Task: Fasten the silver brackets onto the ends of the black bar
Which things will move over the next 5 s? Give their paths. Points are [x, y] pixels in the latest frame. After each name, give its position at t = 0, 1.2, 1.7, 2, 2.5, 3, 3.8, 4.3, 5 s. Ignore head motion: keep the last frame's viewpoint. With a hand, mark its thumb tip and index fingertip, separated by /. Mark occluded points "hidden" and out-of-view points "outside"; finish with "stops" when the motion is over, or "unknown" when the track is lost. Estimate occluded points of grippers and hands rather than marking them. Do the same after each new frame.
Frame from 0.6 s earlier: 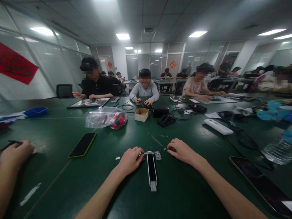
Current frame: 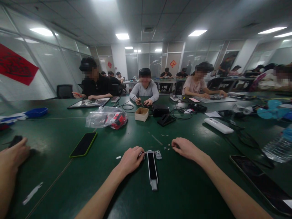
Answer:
left hand: [143, 154]/[144, 155] [143, 154]/[144, 155] [143, 154]/[144, 155] [143, 154]/[144, 155] [143, 153]/[144, 153] [142, 152]/[143, 151] [150, 159]/[152, 158] [150, 162]/[150, 160] [143, 154]/[144, 154]
right hand: [174, 147]/[173, 148] [158, 151]/[156, 152] [158, 153]/[155, 152] [157, 153]/[154, 152] [172, 143]/[168, 141] [170, 142]/[170, 145] [153, 157]/[150, 159] [152, 158]/[148, 158] [158, 152]/[157, 152]

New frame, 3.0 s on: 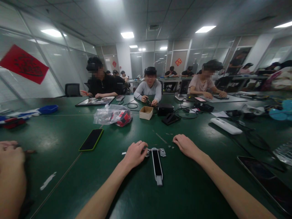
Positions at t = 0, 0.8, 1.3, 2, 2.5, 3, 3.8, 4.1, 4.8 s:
left hand: [147, 149]/[148, 148] [155, 155]/[156, 154] [155, 158]/[155, 157] [148, 151]/[148, 151] [149, 150]/[150, 151] [149, 149]/[150, 150] [148, 150]/[150, 148] stops
right hand: [174, 141]/[174, 143] [157, 153]/[155, 155] [156, 155]/[153, 155] [163, 149]/[162, 150] [163, 149]/[161, 151] [163, 150]/[161, 151] [162, 150]/[160, 151] [161, 150]/[160, 151] [174, 148]/[173, 147]

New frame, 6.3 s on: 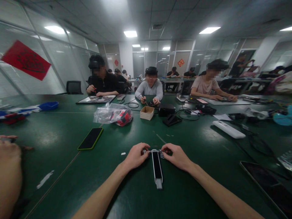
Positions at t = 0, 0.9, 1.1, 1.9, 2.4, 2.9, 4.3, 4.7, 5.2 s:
right hand: [163, 153]/[161, 152] [163, 151]/[161, 152] [163, 152]/[161, 153] [165, 151]/[162, 152] [166, 151]/[162, 152] [170, 148]/[166, 146] [166, 147]/[163, 147] [164, 151]/[163, 153] [163, 152]/[163, 153]

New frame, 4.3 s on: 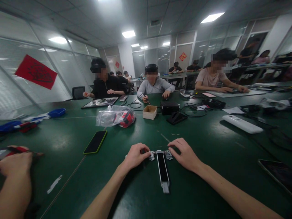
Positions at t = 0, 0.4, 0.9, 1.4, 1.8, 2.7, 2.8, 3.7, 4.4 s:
right hand: [171, 148]/[168, 147] [169, 152]/[168, 154] stops

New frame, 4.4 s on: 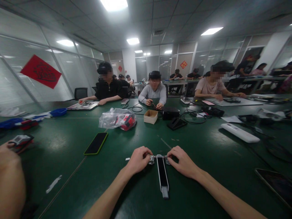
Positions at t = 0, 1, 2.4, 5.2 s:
black bar with silver frame and brackets: [162, 173] [161, 174] [223, 137] [222, 138]
left hand: [148, 155]/[152, 156] [144, 152]/[148, 151] [146, 153]/[148, 152] [147, 154]/[149, 155]
right hand: [168, 157]/[168, 159] [154, 167]/[160, 164] [215, 133]/[213, 131] [213, 133]/[211, 131]

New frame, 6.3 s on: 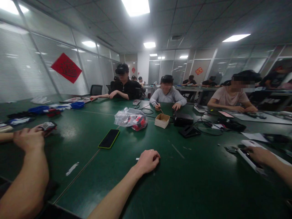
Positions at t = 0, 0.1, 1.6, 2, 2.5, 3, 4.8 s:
right hand: [249, 150]/[243, 150] [250, 151]/[244, 151] [250, 150]/[248, 151] [251, 150]/[249, 152] [251, 148]/[249, 150] [253, 148]/[253, 150] unknown

